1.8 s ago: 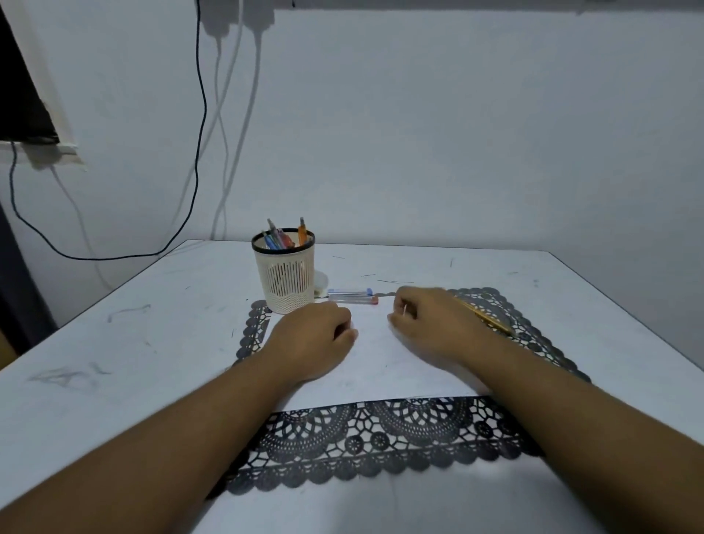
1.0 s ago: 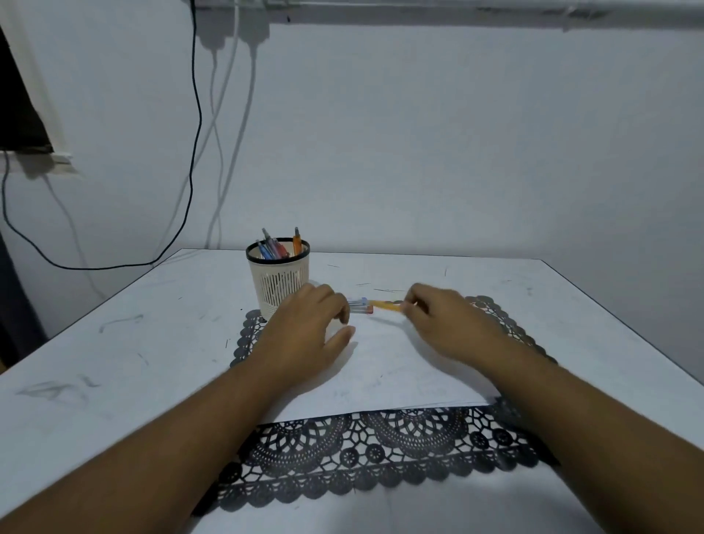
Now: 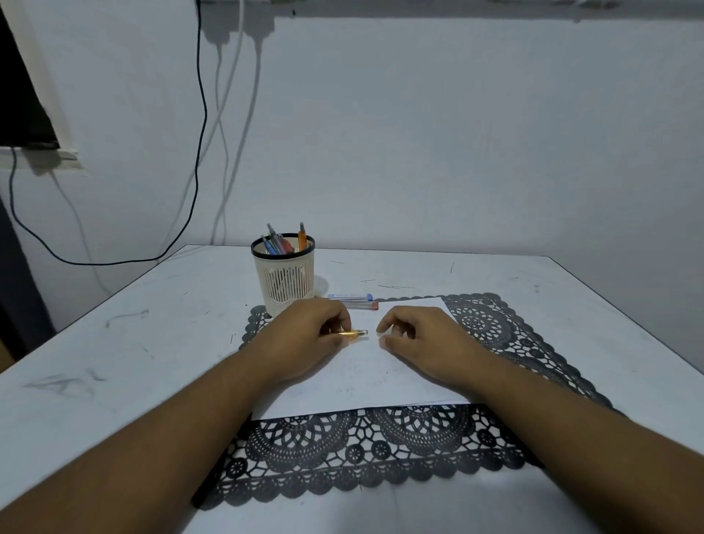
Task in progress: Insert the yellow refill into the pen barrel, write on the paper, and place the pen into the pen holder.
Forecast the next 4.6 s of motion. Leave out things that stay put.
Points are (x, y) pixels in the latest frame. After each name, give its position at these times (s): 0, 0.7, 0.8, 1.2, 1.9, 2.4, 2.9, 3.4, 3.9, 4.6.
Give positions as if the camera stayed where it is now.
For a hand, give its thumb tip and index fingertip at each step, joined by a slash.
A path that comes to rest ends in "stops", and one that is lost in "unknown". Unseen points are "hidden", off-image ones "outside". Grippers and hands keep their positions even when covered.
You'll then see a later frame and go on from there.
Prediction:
yellow mechanical pencil: (337, 334) (334, 332) (335, 331) (340, 333) (341, 334) (331, 329) (353, 349) (351, 351) (358, 353) (358, 353)
tiny dark pencil eraser: (364, 333) (361, 330) (361, 330) (365, 332) (369, 333) (382, 346) stops
left hand: (348, 337)/(348, 333) (347, 334)/(348, 332) (348, 333)/(348, 331) (351, 335)/(350, 333) (352, 335)/(355, 332) (335, 330)/(350, 325) (367, 351)/(372, 344) (341, 350)/(346, 349) (344, 307)/(347, 279) (353, 318)/(356, 299)
right hand: (381, 334)/(381, 334) (382, 330)/(382, 336) (381, 332)/(380, 337) (377, 329)/(373, 331) (375, 331)/(375, 339) (385, 344)/(389, 349) (395, 306)/(393, 311) (365, 296)/(367, 297) (377, 275)/(377, 281) (382, 301)/(376, 299)

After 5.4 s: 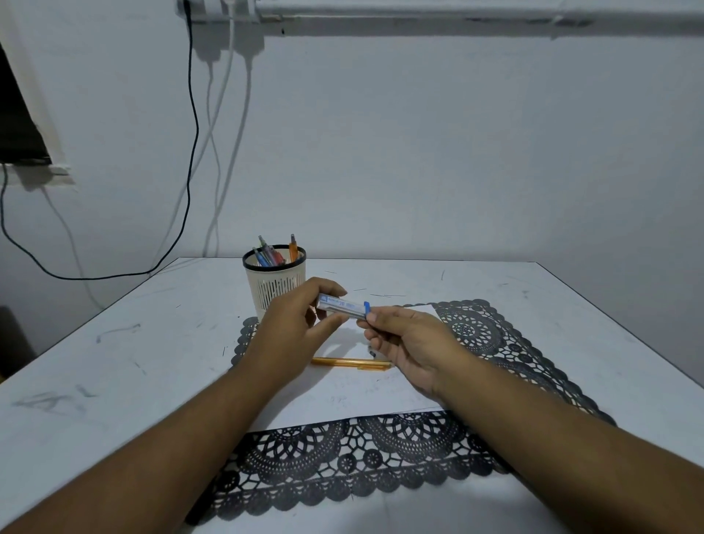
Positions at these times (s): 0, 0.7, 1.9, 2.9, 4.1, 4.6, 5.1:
yellow mechanical pencil: (348, 363) (348, 363) (348, 363) (348, 363) (348, 363) (348, 363) (363, 368)
lead refill case with blue cap: (343, 306) (341, 313) (341, 311) (346, 316) (353, 294) (364, 308) (363, 314)
thin pencil lead: hidden hidden hidden (367, 302) (391, 295) (396, 294) (389, 297)
left hand: (342, 314)/(344, 295) (341, 324)/(342, 309) (342, 323)/(341, 306) (346, 328)/(346, 314) (347, 302)/(357, 283) (339, 298)/(356, 292) (364, 361)/(358, 361)
right hand: (367, 321)/(363, 319) (373, 312)/(372, 313) (380, 299)/(380, 294) (370, 299)/(374, 297) (411, 289)/(411, 285) stops

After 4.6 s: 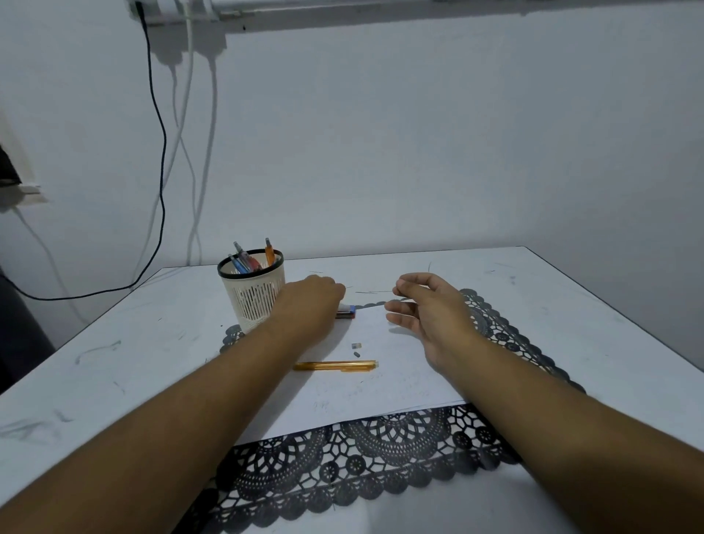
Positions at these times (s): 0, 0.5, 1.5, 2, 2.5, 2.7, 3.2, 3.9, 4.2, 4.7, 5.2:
yellow mechanical pencil: (332, 366) (346, 370) (341, 324) (338, 316) (333, 312) (326, 310) (325, 317) (333, 322) (334, 323) (328, 321) (326, 330)
lead refill case with blue cap: (341, 309) (316, 327) stops
tiny dark pencil eraser: (356, 355) (356, 355) (356, 355) (356, 355) (356, 355) (356, 355) (355, 356) (352, 312) (350, 315) (349, 312) (345, 321)
thin pencil lead: (377, 292) (370, 295) (362, 296) (356, 301) hidden hidden hidden hidden hidden hidden hidden
left hand: (320, 300)/(338, 292) (346, 363)/(340, 364) (340, 321)/(340, 330) (336, 315)/(336, 323) (331, 311)/(331, 319) (326, 308)/(326, 318) (326, 314)/(325, 324) (333, 320)/(331, 328) (334, 322)/(332, 328) (327, 320)/(326, 327) (326, 326)/(325, 335)
right hand: (395, 286)/(398, 280) (390, 287)/(394, 281) (378, 280)/(383, 278) (363, 294)/(368, 299) (356, 302)/(349, 302) (361, 307)/(361, 314) (357, 348)/(358, 356) (356, 309)/(356, 311) (355, 309)/(354, 314) (364, 313)/(356, 310) (362, 334)/(361, 340)

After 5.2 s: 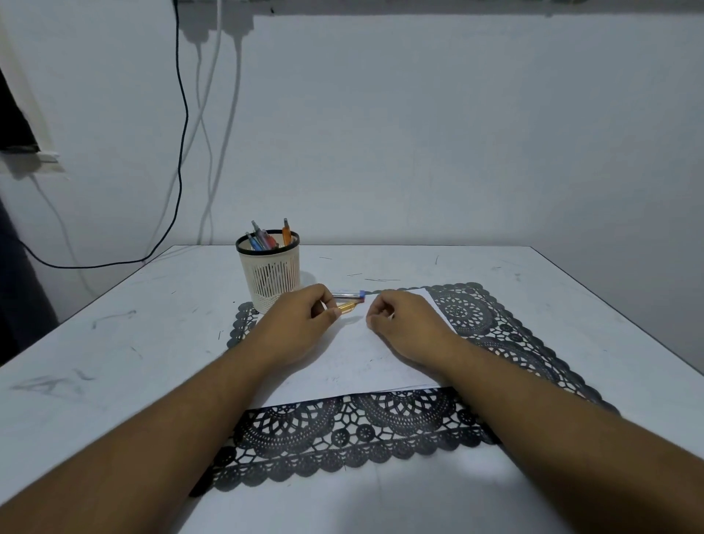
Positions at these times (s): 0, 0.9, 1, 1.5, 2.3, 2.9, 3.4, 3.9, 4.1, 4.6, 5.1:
yellow mechanical pencil: (339, 309) (346, 305) (346, 304) (350, 303) (368, 284) (390, 287) (396, 286) stops
small clear pencil cap: (368, 323) (362, 299) (364, 298) (369, 297) (396, 271) (419, 249) (432, 252) stops
left hand: (338, 306)/(337, 314) (345, 306)/(344, 311) (345, 306)/(345, 310) (350, 303)/(346, 303) (350, 314)/(359, 308) (370, 331)/(358, 339) (362, 323)/(361, 327) stops
right hand: (372, 316)/(371, 322) (371, 298)/(367, 298) (369, 294)/(366, 297) (369, 291)/(371, 295) (395, 254)/(393, 257) (417, 241)/(410, 270) (431, 248)/(427, 271) stops

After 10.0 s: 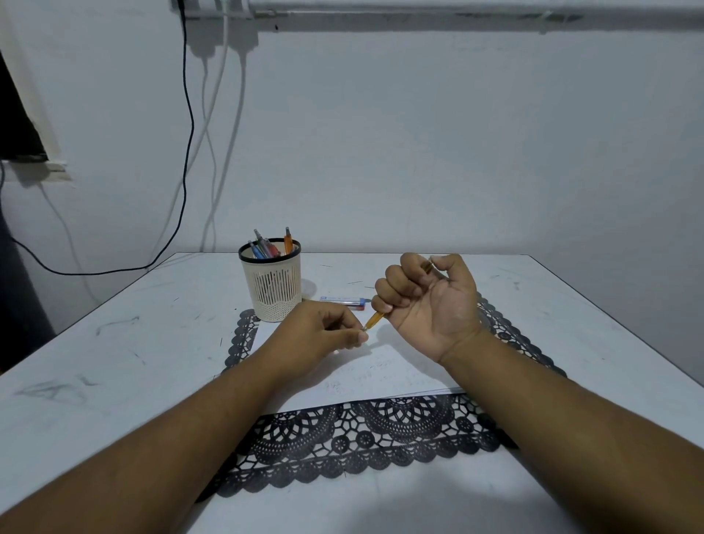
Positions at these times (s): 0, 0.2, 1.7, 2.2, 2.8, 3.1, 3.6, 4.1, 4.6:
left hand: (367, 337)/(364, 341) (368, 336)/(364, 340) (365, 333)/(363, 336) (364, 334)/(362, 336) (365, 334)/(364, 331) (364, 334)/(369, 319) (364, 336)/(361, 340) stops

